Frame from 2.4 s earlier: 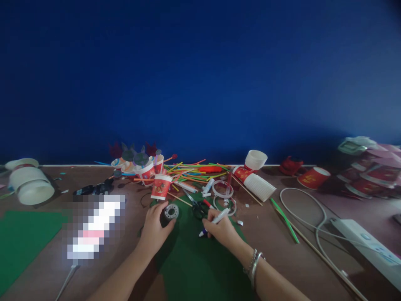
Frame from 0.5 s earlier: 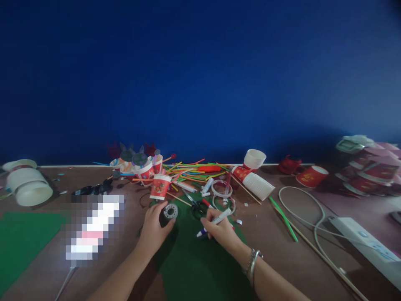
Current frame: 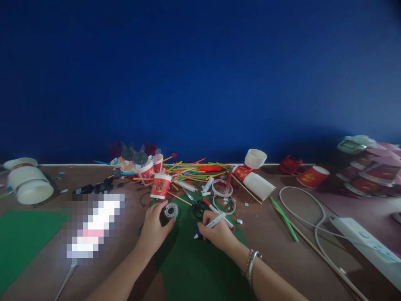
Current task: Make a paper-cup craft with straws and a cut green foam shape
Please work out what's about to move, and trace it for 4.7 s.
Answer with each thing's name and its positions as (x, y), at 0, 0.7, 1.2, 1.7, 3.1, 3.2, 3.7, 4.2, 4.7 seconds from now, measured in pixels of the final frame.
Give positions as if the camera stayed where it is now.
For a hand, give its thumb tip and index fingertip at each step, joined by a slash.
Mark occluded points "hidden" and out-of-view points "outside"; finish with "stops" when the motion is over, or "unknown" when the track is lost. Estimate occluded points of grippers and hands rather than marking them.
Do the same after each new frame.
white marker with purple tip: (210, 226) (209, 223) (210, 223) (210, 223) (224, 211) (226, 209) (227, 216) (223, 224) (215, 217)
black-handled scissors: (195, 205) (195, 205) (195, 205) (195, 205) (195, 205) (195, 205) (195, 205) (196, 202) (190, 197)
left hand: (171, 216)/(168, 203) (171, 217)/(168, 202) (171, 216)/(168, 203) (171, 217)/(168, 203) (171, 216)/(169, 202) (172, 217)/(169, 201) (188, 226)/(197, 223) (189, 215)/(198, 213) (186, 211)/(194, 209)
right hand: (199, 224)/(206, 228) (198, 221)/(204, 226) (200, 222)/(206, 227) (199, 222)/(204, 226) (214, 202)/(219, 211) (215, 203)/(220, 209) (211, 214)/(215, 219) (207, 221)/(211, 224) (203, 216)/(208, 221)

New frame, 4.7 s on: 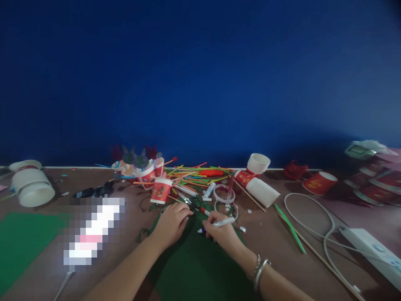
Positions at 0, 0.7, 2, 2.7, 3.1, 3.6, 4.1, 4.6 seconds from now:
white marker with purple tip: (217, 225) (216, 229) (217, 229) (217, 229) (217, 230) (216, 229) (216, 229) (226, 221)
right hand: (204, 223)/(209, 229) (204, 227)/(209, 233) (206, 226)/(211, 232) (205, 227)/(211, 233) (205, 227)/(210, 233) (204, 227)/(210, 234) (204, 226)/(209, 232) (211, 216)/(217, 225)

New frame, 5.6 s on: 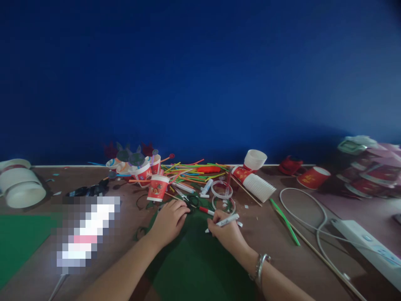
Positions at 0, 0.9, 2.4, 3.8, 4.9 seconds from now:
left hand: (185, 214)/(191, 213) (185, 215)/(191, 213) (185, 214)/(191, 213) (183, 213)/(193, 209) (214, 276)/(217, 260)
right hand: (209, 220)/(215, 227) (210, 220)/(216, 226) (211, 222)/(216, 227) (205, 215)/(212, 221) (207, 219)/(207, 225)

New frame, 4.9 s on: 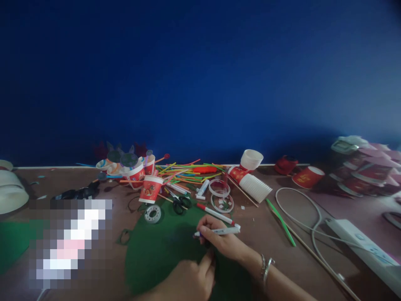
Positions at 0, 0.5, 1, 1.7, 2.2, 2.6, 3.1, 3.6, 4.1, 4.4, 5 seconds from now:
white marker with purple tip: (218, 232) (219, 227) (224, 226) (221, 229) (223, 228) (224, 228) (223, 228) (221, 228) (232, 222) (230, 224) (228, 225)
left hand: (209, 281)/(213, 263) (210, 280)/(214, 264) (208, 281)/(211, 270) (209, 281)/(210, 275) (210, 280)/(212, 272) (210, 280)/(212, 272) (210, 281)/(212, 273) (210, 281)/(212, 274) (210, 282)/(215, 267) stops
right hand: (203, 222)/(202, 228) (205, 218)/(203, 227) (207, 223)/(214, 228) (206, 226)/(213, 231) (209, 223)/(215, 229) (211, 224)/(217, 229) (211, 226)/(218, 232) (207, 225)/(214, 231) (214, 215)/(219, 223) (214, 221)/(221, 227) (213, 222)/(220, 228)

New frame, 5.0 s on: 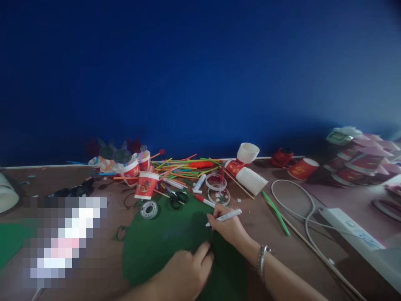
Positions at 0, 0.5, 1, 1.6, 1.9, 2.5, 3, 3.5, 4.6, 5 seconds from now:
left hand: (206, 272)/(212, 257) (206, 272)/(212, 256) (207, 272)/(213, 257) (211, 281)/(218, 262) (202, 270)/(211, 255) (209, 277)/(214, 265) stops

